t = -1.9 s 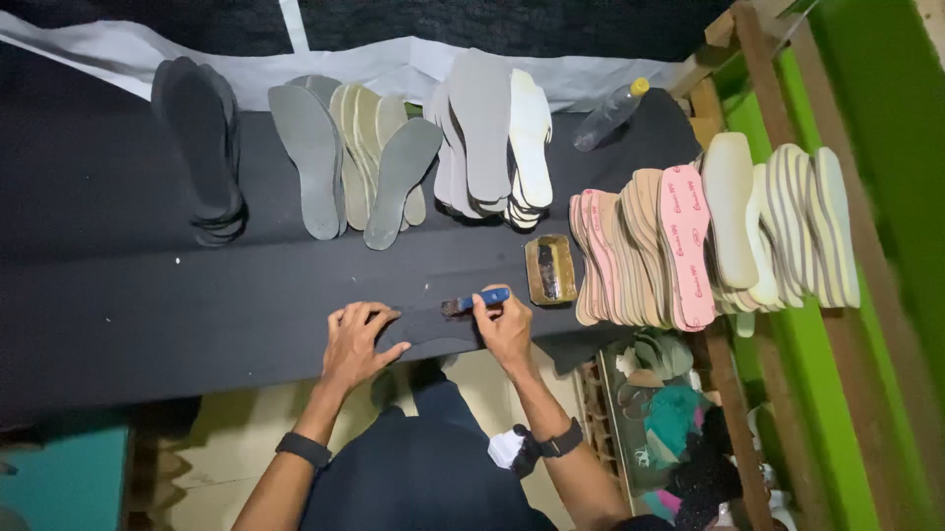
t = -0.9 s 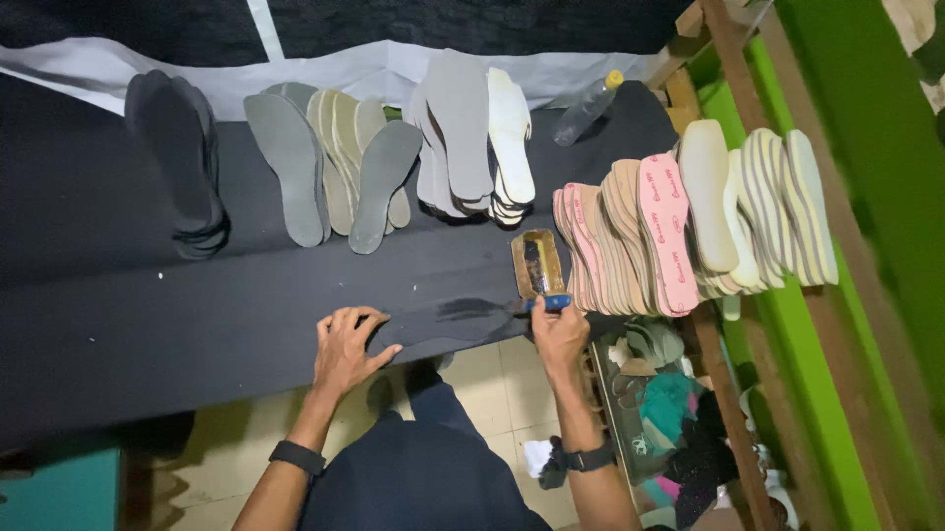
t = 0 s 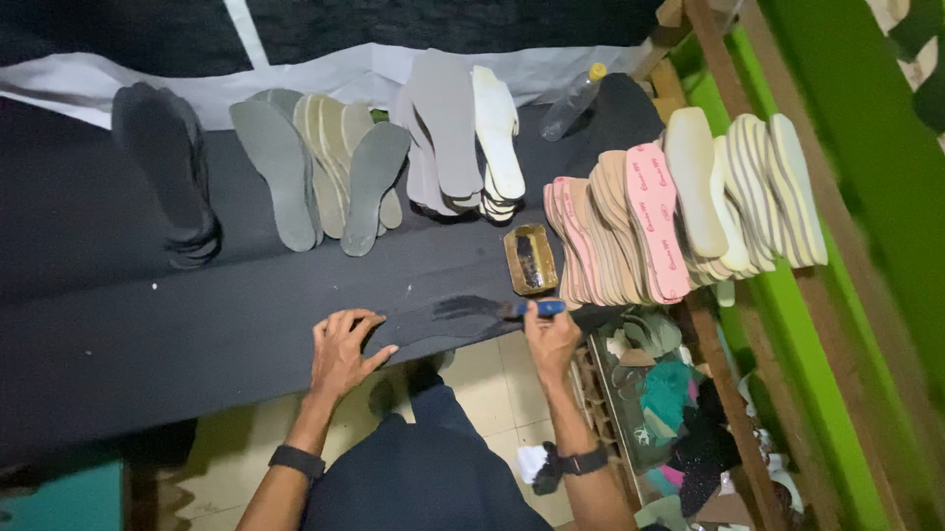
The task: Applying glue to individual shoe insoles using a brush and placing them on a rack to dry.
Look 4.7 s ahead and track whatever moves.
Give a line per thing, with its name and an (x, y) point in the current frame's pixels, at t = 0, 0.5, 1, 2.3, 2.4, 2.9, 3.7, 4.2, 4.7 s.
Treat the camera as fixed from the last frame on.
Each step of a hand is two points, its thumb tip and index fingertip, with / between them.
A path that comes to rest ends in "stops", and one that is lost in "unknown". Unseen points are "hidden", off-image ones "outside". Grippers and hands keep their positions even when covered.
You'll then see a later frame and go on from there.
blue-handled glue brush: (533, 308) (474, 312) (462, 316) (492, 319) (513, 316) (496, 315) (528, 318) (538, 318) (539, 313)
right hand: (532, 303)/(539, 306) (474, 308)/(483, 308) (462, 312)/(471, 310) (491, 315)/(500, 313) (511, 310)/(519, 312) (497, 310)/(506, 309) (526, 315)/(534, 314) (533, 313)/(541, 311) (537, 307)/(544, 308)

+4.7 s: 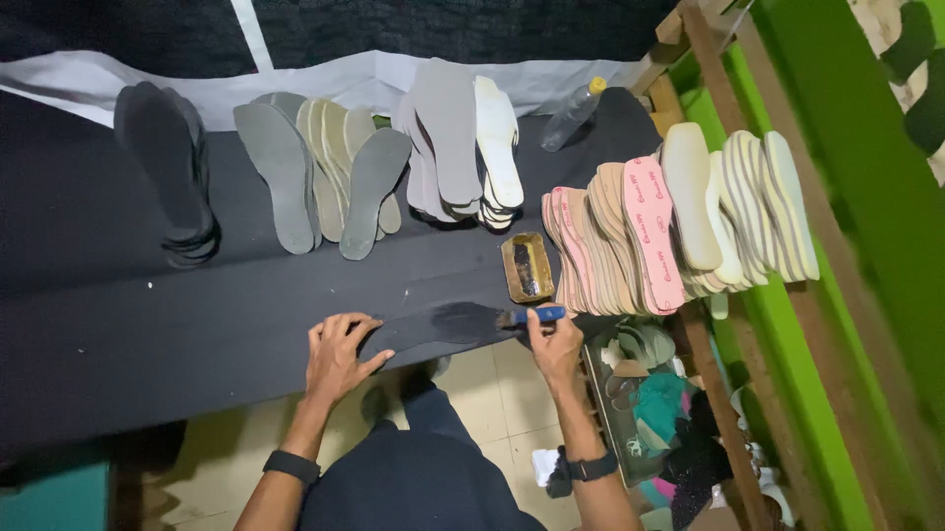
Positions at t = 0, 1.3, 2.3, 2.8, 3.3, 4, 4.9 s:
blue-handled glue brush: (533, 316) (558, 250) (524, 289) (402, 331) (404, 328) (414, 322) (463, 311)
right hand: (531, 309)/(538, 311) (555, 248)/(564, 247) (524, 286)/(532, 279) (401, 325)/(413, 320) (405, 323)/(413, 324) (412, 316)/(423, 312) (461, 307)/(470, 307)

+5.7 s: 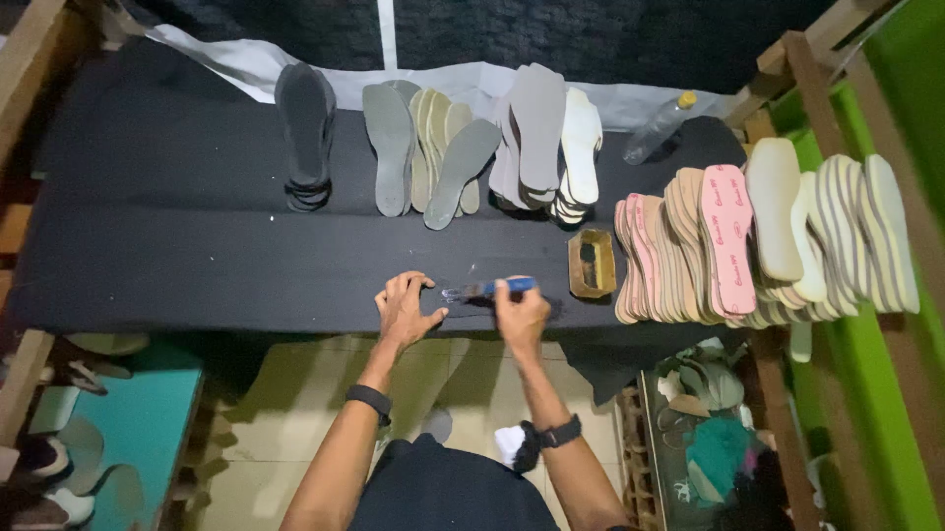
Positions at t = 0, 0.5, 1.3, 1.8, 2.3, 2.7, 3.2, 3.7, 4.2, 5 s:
blue-handled glue brush: (499, 286) (524, 291) (479, 302) (491, 300) (523, 300) (513, 304) (486, 304) (484, 299) (547, 305) (536, 309)
right hand: (502, 283)/(510, 290) (525, 284)/(533, 290) (480, 297)/(489, 298) (493, 293)/(501, 295) (524, 293)/(534, 293) (514, 298)/(522, 301) (490, 300)/(497, 301) (484, 294)/(493, 295) (551, 298)/(560, 303) (544, 301)/(552, 305)

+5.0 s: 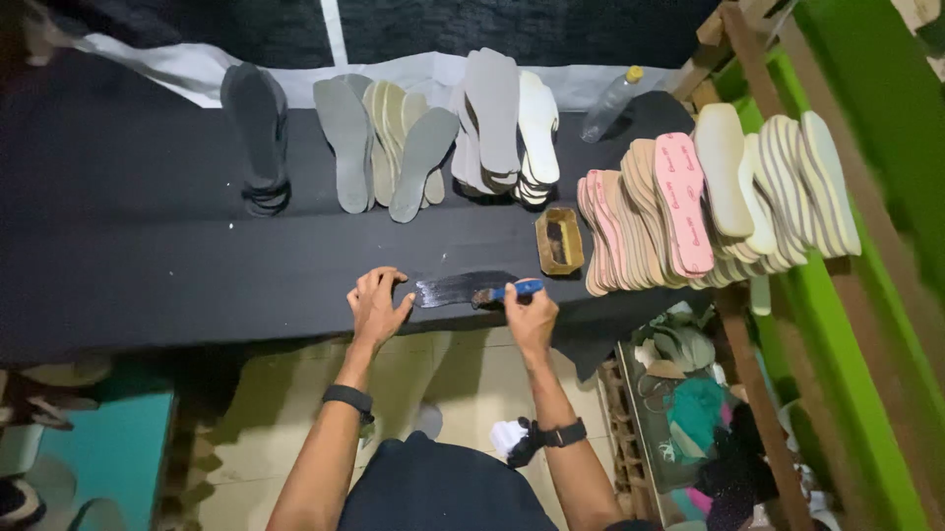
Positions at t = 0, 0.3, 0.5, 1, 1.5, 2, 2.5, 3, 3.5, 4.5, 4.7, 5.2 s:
blue-handled glue brush: (508, 292) (549, 303) (556, 291) (560, 288) (447, 276) (445, 267) (450, 265) (453, 274) (442, 293) (420, 281) (425, 285) (411, 276)
left hand: (413, 299)/(403, 278) (412, 299)/(403, 279) (411, 299)/(402, 279) (411, 297)/(402, 277) (410, 294)/(405, 274) (408, 291)/(403, 269) (409, 288)/(407, 270) (405, 255)/(407, 248) (401, 259)/(406, 228) (408, 265)/(409, 249) stops
right hand: (515, 284)/(524, 287) (551, 297)/(558, 302) (558, 285)/(566, 288) (559, 280)/(567, 289) (449, 269)/(458, 272) (449, 261)/(455, 264) (452, 261)/(460, 261) (459, 268)/(466, 272) (444, 287)/(450, 292) (424, 277)/(433, 284) (425, 282)/(434, 288) (412, 273)/(421, 277)

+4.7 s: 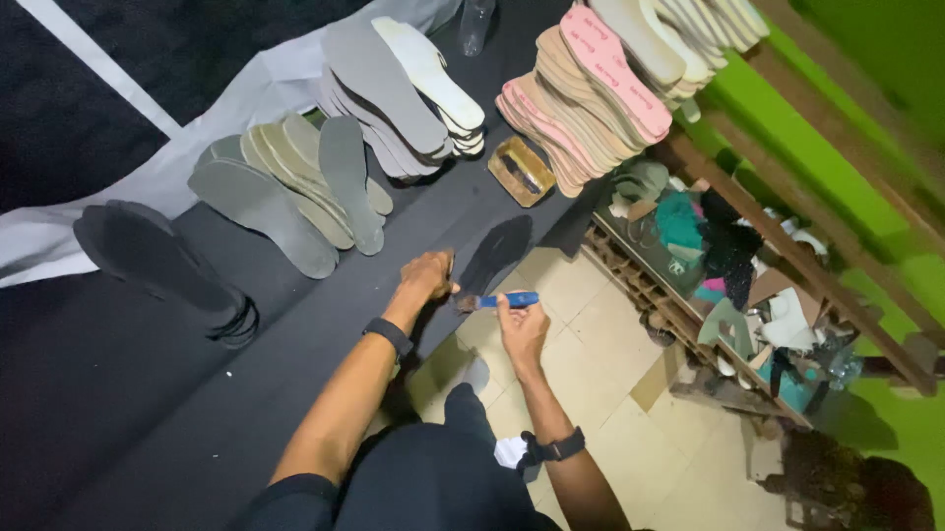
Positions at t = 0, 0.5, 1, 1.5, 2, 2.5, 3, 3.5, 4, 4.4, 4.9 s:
blue-handled glue brush: (499, 301) (489, 302) (490, 304) (496, 305) (502, 301) (509, 298) (504, 299) (520, 284) (550, 225) (633, 163) (570, 150)
left hand: (457, 291)/(445, 270) (453, 292)/(444, 276) (455, 297)/(442, 275) (454, 297)/(443, 277) (454, 294)/(445, 273) (453, 292)/(471, 260) (453, 295)/(473, 263) (457, 291)/(475, 259) (463, 284)/(485, 250) (489, 290)/(485, 255) (477, 301)/(467, 255)
right hand: (500, 300)/(507, 298) (490, 300)/(497, 297) (493, 302)/(498, 302) (496, 302)/(503, 301) (500, 301)/(507, 300) (507, 296)/(514, 297) (502, 298)/(510, 298) (518, 283)/(524, 282) (539, 227)/(544, 225) (606, 170)/(614, 167) (544, 168)/(558, 151)

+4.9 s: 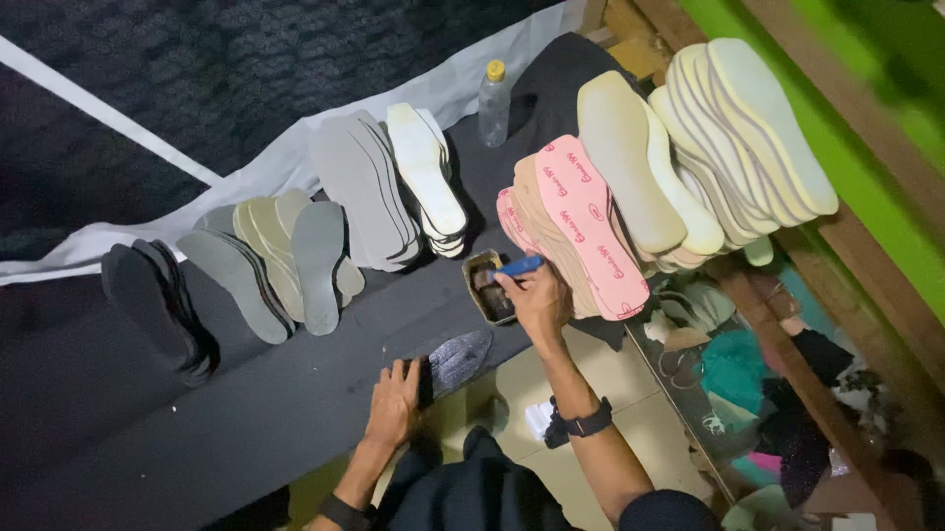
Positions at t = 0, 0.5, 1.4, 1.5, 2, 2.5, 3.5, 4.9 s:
blue-handled glue brush: (509, 270) (487, 267) (487, 267) (487, 267) hidden hidden hidden hidden
black pointed insole: (450, 364) (447, 372) outside outside outside outside outside outside
left hand: (417, 410)/(415, 357) (416, 420)/(414, 366) outside/(524, 521) outside outside outside outside outside
right hand: (502, 276)/(525, 258) (521, 331)/(532, 320) outside outside outside outside outside outside

